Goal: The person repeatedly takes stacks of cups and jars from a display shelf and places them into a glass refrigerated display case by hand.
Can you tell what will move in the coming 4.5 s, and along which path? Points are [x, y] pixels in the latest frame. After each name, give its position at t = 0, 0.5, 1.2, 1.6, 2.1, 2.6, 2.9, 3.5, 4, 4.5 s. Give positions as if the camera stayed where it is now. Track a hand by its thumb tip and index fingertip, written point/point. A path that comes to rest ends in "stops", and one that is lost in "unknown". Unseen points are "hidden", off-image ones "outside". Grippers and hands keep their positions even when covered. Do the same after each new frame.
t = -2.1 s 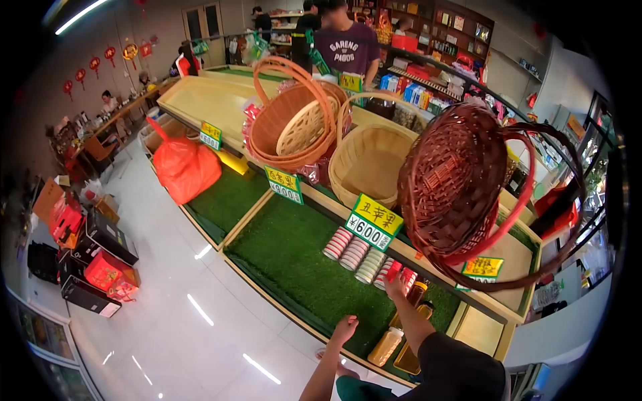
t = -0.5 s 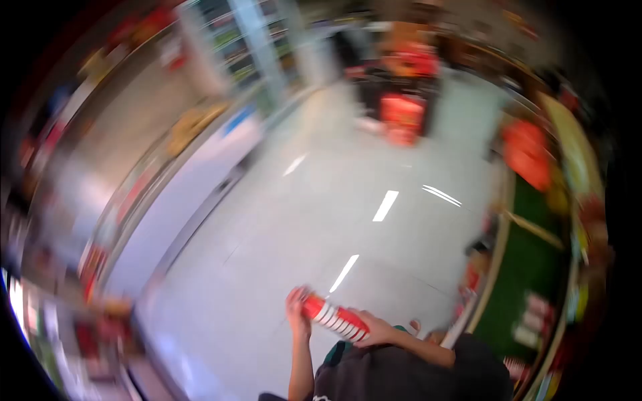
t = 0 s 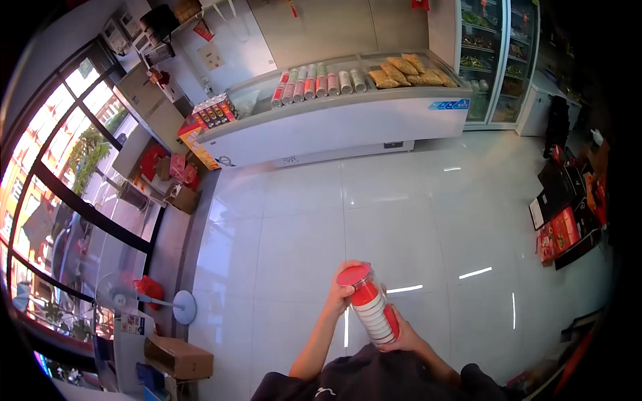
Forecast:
red and white paper cup stack: [369, 304] [346, 187] [348, 100] [338, 75] [333, 56] [328, 67] [324, 69] hidden hidden hidden
left hand: [352, 293]/[358, 268] [340, 163]/[328, 155] [341, 86]/[345, 81] [333, 63]/[333, 66] [328, 46]/[330, 46] [322, 64]/[320, 61] [325, 75]/[324, 70] [362, 78]/[363, 76] [366, 178]/[371, 185] [416, 202]/[415, 200]
right hand: [379, 349]/[385, 309] [360, 225]/[360, 196] [352, 120]/[356, 112] [342, 89]/[344, 85] [332, 66]/[340, 63] [325, 68]/[333, 69] [325, 77]/[331, 73] [379, 121]/[385, 127] [349, 185]/[348, 195] [348, 238]/[345, 244]

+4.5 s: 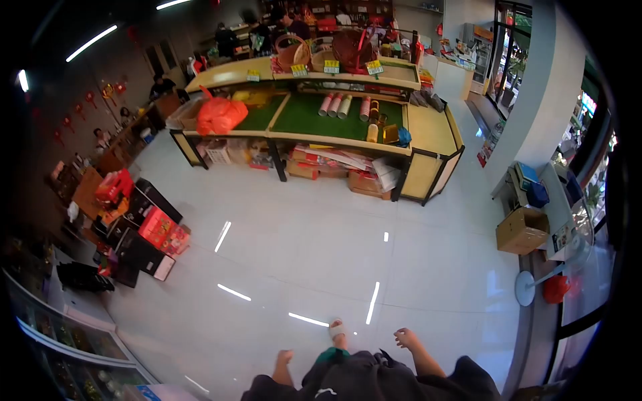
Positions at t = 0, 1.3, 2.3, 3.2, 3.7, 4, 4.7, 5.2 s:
red and white paper cup stack with red side label: [365, 108] [365, 108] [363, 122] [353, 122] [328, 130] [313, 159] [308, 359] outside
left hand: [294, 350]/[292, 354] [317, 213]/[314, 219] [342, 132]/[341, 135] [331, 150]/[330, 155] [332, 199]/[332, 204] [336, 233]/[337, 238] [358, 350]/[355, 350] outside
right hand: [395, 333]/[397, 331] [388, 204]/[387, 207] [364, 119]/[368, 121] [347, 131]/[358, 132] [323, 138]/[329, 143] [315, 161]/[318, 166] [324, 332]/[308, 337] outside

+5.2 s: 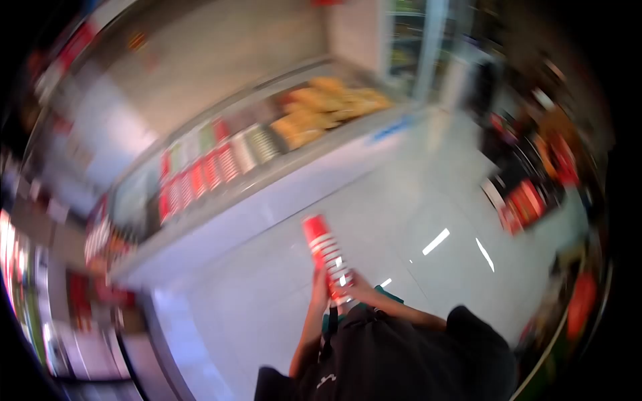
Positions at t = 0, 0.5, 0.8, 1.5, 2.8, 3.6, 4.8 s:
red and white paper cup stack with red side label: [328, 258] [270, 198] [243, 130] [224, 116] [232, 125] [232, 125] hidden
left hand: [322, 267]/[329, 262] [287, 231]/[267, 219] [256, 149]/[234, 141] [239, 124]/[224, 120] [268, 149]/[249, 149] [383, 247]/[387, 253] [470, 286]/[467, 285]
right hand: [336, 288]/[339, 276] [281, 220]/[282, 214] [248, 145]/[249, 142] [226, 119]/[230, 121] [244, 125]/[246, 124] [314, 233]/[310, 239] [464, 392]/[460, 394]

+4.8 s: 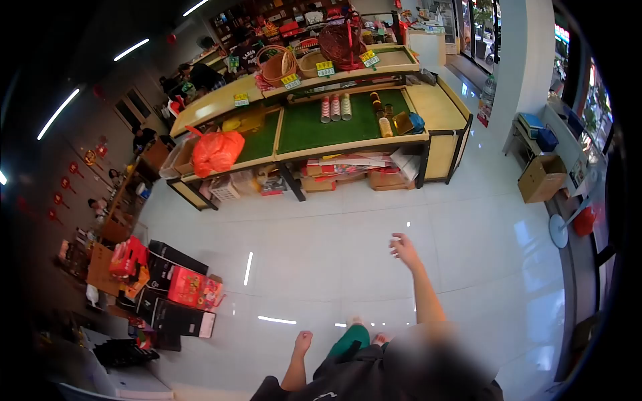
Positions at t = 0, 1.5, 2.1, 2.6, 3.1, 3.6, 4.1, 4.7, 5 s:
pale green cup stack with lime label: [346, 107] [346, 107] [344, 108] [342, 109] [365, 145] [328, 224] [325, 327] outside outside
left hand: [310, 334]/[310, 334] [339, 137]/[340, 140] [341, 113]/[342, 115] [344, 108]/[345, 114] [365, 156]/[370, 161] [329, 231]/[332, 236] [333, 318]/[335, 321] outside outside
right hand: [396, 243]/[396, 239] [374, 135]/[374, 139] [349, 115]/[353, 116] [342, 117]/[345, 122] [346, 150]/[353, 157] [326, 214]/[330, 221] [324, 313]/[328, 316] outside outside

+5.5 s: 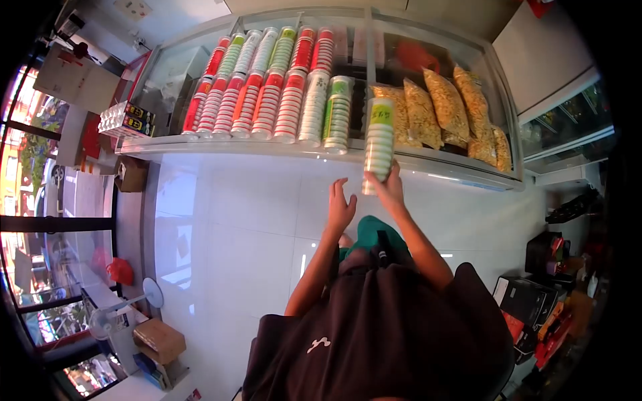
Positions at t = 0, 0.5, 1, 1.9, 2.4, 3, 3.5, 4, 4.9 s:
red and white paper cup stack with red side label: [323, 50] [323, 50] [323, 50] [323, 50] [323, 50] [323, 50] [320, 40] [319, 40] [306, 47]
pale green cup stack with lime label: [378, 145] [361, 98] [360, 95] [362, 99] [360, 101] [362, 110] stops
left hand: [353, 197]/[345, 179] [340, 151]/[332, 145] [342, 144]/[331, 137] [333, 137]/[308, 132] [345, 131]/[312, 135] [349, 131]/[316, 135] [347, 132]/[320, 136] [347, 131]/[319, 134] [336, 276]/[330, 280]
right hand: [369, 174]/[387, 160] [352, 114]/[376, 101] [350, 114]/[365, 88] [329, 80]/[334, 58] [333, 66]/[342, 53] [336, 69]/[348, 64] [321, 45]/[325, 34] [316, 55]/[315, 42] [290, 166]/[284, 164]

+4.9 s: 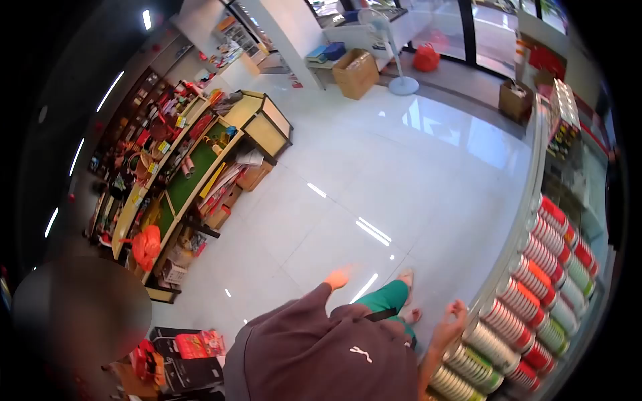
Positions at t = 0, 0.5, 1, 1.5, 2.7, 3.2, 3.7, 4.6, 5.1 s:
red and white striped cup stack: hidden [189, 164] [189, 164] [189, 164] [189, 164] [190, 166] [189, 171] [192, 199] [207, 210]
left hand: [350, 280]/[349, 272] [379, 251]/[377, 246] [277, 252]/[277, 256] [298, 257]/[302, 263] [230, 215]/[233, 222] [201, 186]/[202, 189] [191, 180]/[195, 182] [194, 201]/[199, 205] [210, 213]/[216, 217]
right hand: [454, 309]/[460, 303] [424, 261]/[427, 256] [359, 193]/[363, 194] [345, 152]/[349, 155] [243, 154]/[246, 154] [191, 169]/[196, 166] [191, 173]/[196, 173] [195, 190]/[197, 197] [208, 203]/[212, 210]

